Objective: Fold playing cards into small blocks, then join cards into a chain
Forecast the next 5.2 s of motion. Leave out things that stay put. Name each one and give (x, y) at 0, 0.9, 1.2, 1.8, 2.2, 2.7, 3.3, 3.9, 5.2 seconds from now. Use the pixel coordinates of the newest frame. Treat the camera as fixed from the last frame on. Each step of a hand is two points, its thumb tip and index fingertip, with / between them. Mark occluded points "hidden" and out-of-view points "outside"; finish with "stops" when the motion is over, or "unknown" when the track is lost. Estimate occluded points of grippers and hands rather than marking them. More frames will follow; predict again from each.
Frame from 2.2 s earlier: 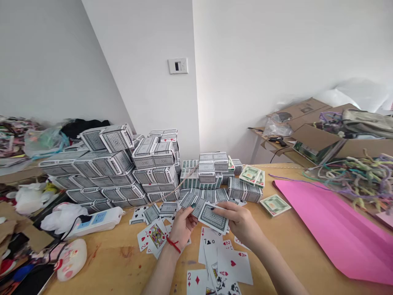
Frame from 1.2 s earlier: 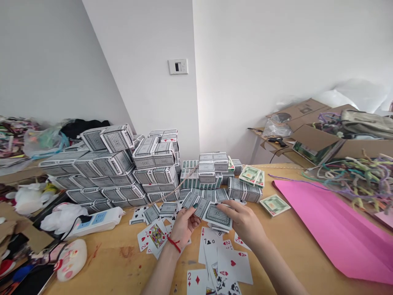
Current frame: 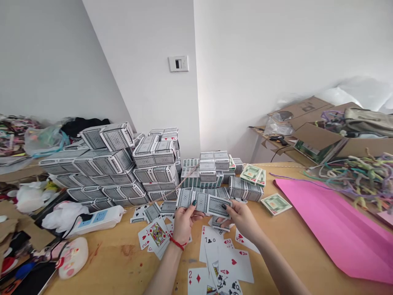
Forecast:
chain of folded playing cards: (192, 200) (181, 214) (180, 214) (189, 219) (187, 218) (188, 217) (190, 217) (190, 218) (196, 217)
flat patterned-back playing card: (219, 207) (203, 228) (201, 229) (203, 231) (201, 232) (203, 233) (204, 232) (201, 229) (206, 225)
left hand: (197, 205)/(196, 209) (169, 198)/(175, 198) (169, 198)/(174, 201) (179, 199)/(182, 201) (174, 198)/(179, 200) (177, 199)/(181, 201) (181, 200)/(187, 204) (184, 200)/(187, 201) unknown
right hand: (223, 204)/(221, 209) (205, 231)/(205, 232) (201, 231)/(205, 236) (200, 230)/(202, 235) (200, 230)/(204, 239) (200, 228)/(203, 239) (200, 225)/(204, 235) (200, 226)/(210, 233) (203, 223)/(205, 232)

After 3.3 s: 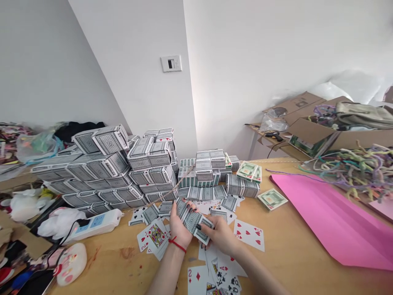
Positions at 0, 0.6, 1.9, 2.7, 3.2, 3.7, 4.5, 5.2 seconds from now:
chain of folded playing cards: (189, 216) (188, 218) (194, 216) (193, 208) (191, 201) (194, 201) (199, 204) (199, 204)
folded patterned-back playing card: (218, 215) (218, 215) (218, 215) (218, 215) (218, 215) (220, 220) (221, 203) (221, 203)
right hand: (198, 224)/(202, 234) (198, 225)/(208, 231) (201, 221)/(203, 230) (206, 214)/(207, 226) (228, 202)/(224, 202) (223, 224)/(217, 213) (221, 203)/(219, 205) (222, 203)/(220, 205)

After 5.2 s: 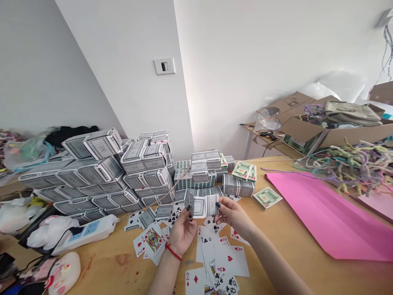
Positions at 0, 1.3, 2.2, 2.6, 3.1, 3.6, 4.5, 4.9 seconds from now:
folded patterned-back playing card: (212, 205) (208, 211) (208, 216) (202, 211) (199, 208) (198, 209) (199, 211) (201, 213)
ace of hearts card: (232, 260) (232, 260) (232, 260) (232, 260) (232, 260) (232, 260) (219, 263) (221, 245)
five of hearts card: (242, 234) (242, 234) (242, 234) (242, 234) (244, 242) (247, 260) (241, 252) (241, 252)
left hand: (190, 211)/(187, 209) (200, 212)/(198, 210) (200, 216)/(199, 203) (196, 214)/(194, 200) (192, 210)/(190, 198) (189, 210)/(189, 197) (189, 209)/(190, 197) (190, 211)/(197, 201)
right hand: (217, 203)/(216, 206) (208, 217)/(208, 201) (210, 225)/(208, 207) (218, 222)/(215, 204) (244, 240)/(232, 223) (245, 249)/(229, 226) (226, 248)/(212, 239) (219, 225)/(220, 228)

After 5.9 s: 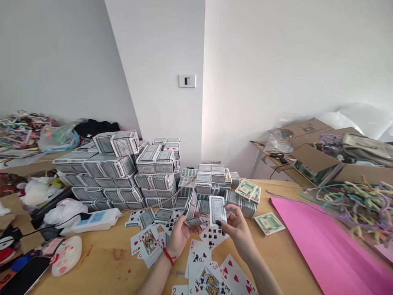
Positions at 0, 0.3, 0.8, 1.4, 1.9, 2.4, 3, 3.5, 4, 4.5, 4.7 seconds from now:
chain of folded playing cards: (192, 210) (191, 211) (191, 217) (192, 222) (191, 224) (191, 225) (194, 222) (199, 223) (195, 221) (195, 219) (193, 218)
ace of hearts card: (217, 211) (222, 214) (224, 219) (208, 226) (200, 233) (199, 233) (200, 230) hidden hidden hidden hidden
left hand: (187, 215)/(196, 212) (185, 215)/(194, 210) (186, 214)/(194, 218) (185, 217)/(199, 220) unknown
right hand: (221, 221)/(227, 209) (228, 221)/(228, 224) (230, 220)/(228, 216) (220, 224)/(217, 223) (217, 229)/(211, 229) (214, 231)/(208, 231) (212, 231)/(205, 229) (212, 232)/(209, 221) (226, 224)/(232, 213) (225, 223)/(223, 220) (220, 225)/(219, 224)

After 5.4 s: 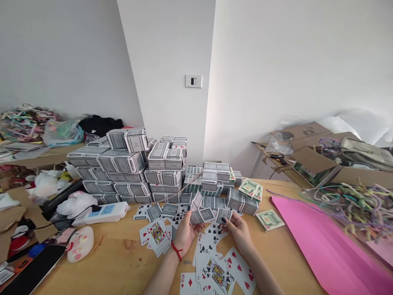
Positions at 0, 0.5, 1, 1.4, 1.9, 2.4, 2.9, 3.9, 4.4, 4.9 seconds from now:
left hand: (191, 210)/(197, 213) (191, 210)/(196, 213) (197, 213)/(200, 214) (199, 217)/(201, 211) (202, 219)/(204, 212) (201, 218)/(205, 214) (201, 219)/(205, 213) (199, 216)/(205, 216) (199, 217)/(206, 216) (201, 218)/(208, 218)
right hand: (226, 219)/(223, 218) (226, 219)/(222, 218) (226, 218)/(221, 219) (232, 214)/(225, 218) (230, 215)/(225, 220) (230, 215)/(227, 223) (230, 215)/(228, 223) (228, 215)/(231, 227) (228, 215)/(226, 224) (229, 215)/(227, 223)

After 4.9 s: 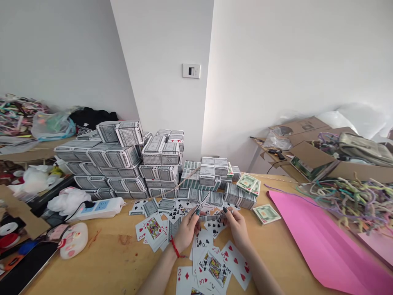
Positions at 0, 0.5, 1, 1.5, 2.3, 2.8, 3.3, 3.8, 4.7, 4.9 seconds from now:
right hand: (226, 210)/(224, 218) (228, 210)/(225, 218) (227, 210)/(226, 218) (228, 209)/(226, 217) (227, 209)/(229, 219) (227, 209)/(231, 221) (226, 211)/(230, 222) (225, 211)/(231, 223) (224, 210)/(225, 221) (224, 210)/(224, 220)

